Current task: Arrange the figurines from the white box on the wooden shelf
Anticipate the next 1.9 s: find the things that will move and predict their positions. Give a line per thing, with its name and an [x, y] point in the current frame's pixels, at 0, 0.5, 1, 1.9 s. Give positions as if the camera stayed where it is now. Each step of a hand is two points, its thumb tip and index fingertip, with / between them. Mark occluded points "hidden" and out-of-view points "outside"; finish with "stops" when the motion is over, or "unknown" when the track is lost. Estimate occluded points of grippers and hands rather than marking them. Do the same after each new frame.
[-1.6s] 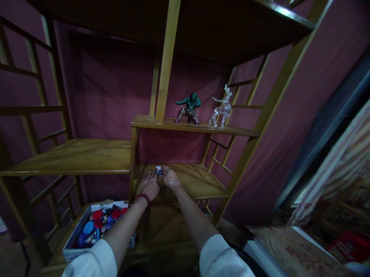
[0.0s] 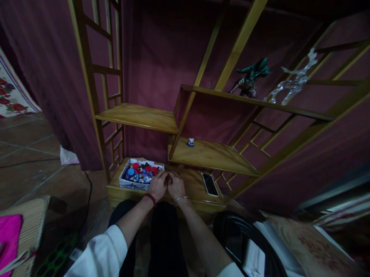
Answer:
left hand: [166, 179]/[170, 178] [152, 179]/[156, 176] unknown
right hand: [171, 179]/[164, 173] [156, 177]/[150, 174] [148, 175]/[146, 171] [149, 175]/[147, 172]

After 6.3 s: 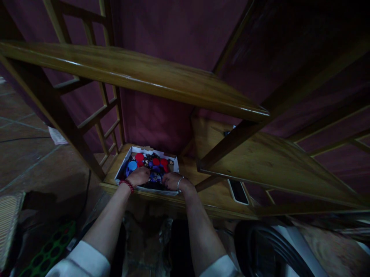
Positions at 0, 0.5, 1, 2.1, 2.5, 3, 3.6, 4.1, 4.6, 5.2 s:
left hand: [147, 179]/[150, 181] [148, 180]/[151, 184] [146, 180]/[147, 183] [152, 174]/[156, 174] [138, 167]/[143, 167] [131, 166]/[135, 162] [131, 167]/[136, 164] [136, 167]/[141, 166] stops
right hand: [167, 185]/[161, 185] [165, 184]/[161, 182] [167, 187]/[160, 184] [167, 170]/[162, 169] [164, 171]/[160, 170] [156, 173]/[152, 171] [142, 176]/[135, 174] [139, 180]/[136, 177] [141, 179]/[137, 172] [143, 180]/[139, 176]

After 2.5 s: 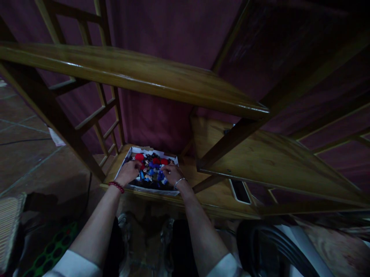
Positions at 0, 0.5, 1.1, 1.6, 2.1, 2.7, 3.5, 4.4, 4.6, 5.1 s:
small white cat figurine: hidden hidden hidden hidden hidden hidden [158, 165] [165, 164] stops
left hand: [138, 168]/[143, 167] [131, 166]/[135, 162] [131, 168]/[136, 164] [136, 167]/[140, 166] [138, 166]/[141, 165] [137, 165]/[142, 165] [143, 166]/[146, 161] [150, 169]/[153, 163] stops
right hand: [164, 171]/[160, 170] [156, 173]/[152, 171] [142, 176]/[135, 174] [139, 180]/[136, 177] [141, 179]/[137, 172] [143, 180]/[139, 176] [158, 167]/[154, 163] [164, 166]/[162, 161] [165, 165]/[165, 161] [167, 164]/[166, 161]

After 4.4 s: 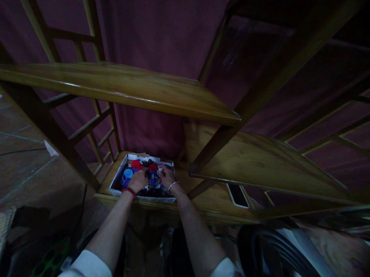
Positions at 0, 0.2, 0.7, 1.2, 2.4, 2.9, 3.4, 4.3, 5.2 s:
left hand: [145, 175]/[149, 169] [146, 177]/[150, 170] [147, 178]/[151, 171] [148, 178]/[152, 173] [131, 175]/[136, 170] [127, 175]/[132, 168] [130, 175]/[133, 176] [132, 178]/[134, 177] [132, 180]/[134, 180]

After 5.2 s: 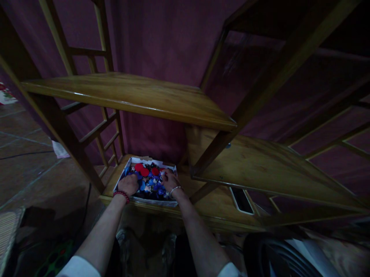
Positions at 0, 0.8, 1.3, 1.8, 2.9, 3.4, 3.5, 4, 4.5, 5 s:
small white cat figurine: [163, 175] [160, 174] [156, 175] [157, 173] [159, 169] [161, 169] stops
black round figurine base: hidden [144, 177] [149, 175] hidden [153, 171] [154, 171] stops
left hand: [136, 183]/[137, 183] [141, 175]/[143, 174] [146, 174]/[149, 172] unknown
right hand: [163, 176]/[161, 172] [160, 177]/[157, 173] [157, 177]/[155, 173] [157, 176]/[155, 170] [158, 172]/[157, 168] [162, 167]/[162, 166] [162, 166]/[163, 166] [162, 167]/[163, 163] stops

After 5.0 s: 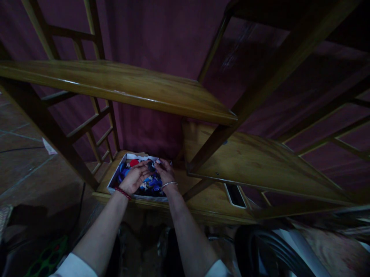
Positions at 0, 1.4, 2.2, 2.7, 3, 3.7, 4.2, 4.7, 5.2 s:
small white cat figurine: [157, 163] [157, 166] [162, 235] hidden hidden hidden hidden outside outside
black round figurine base: [151, 167] [152, 171] [148, 253] hidden hidden hidden hidden hidden outside
left hand: [149, 167]/[151, 162] [151, 171]/[153, 164] [142, 258]/[147, 223] unknown
right hand: [155, 163]/[158, 159] [156, 170]/[158, 162] [159, 249]/[156, 225] unknown

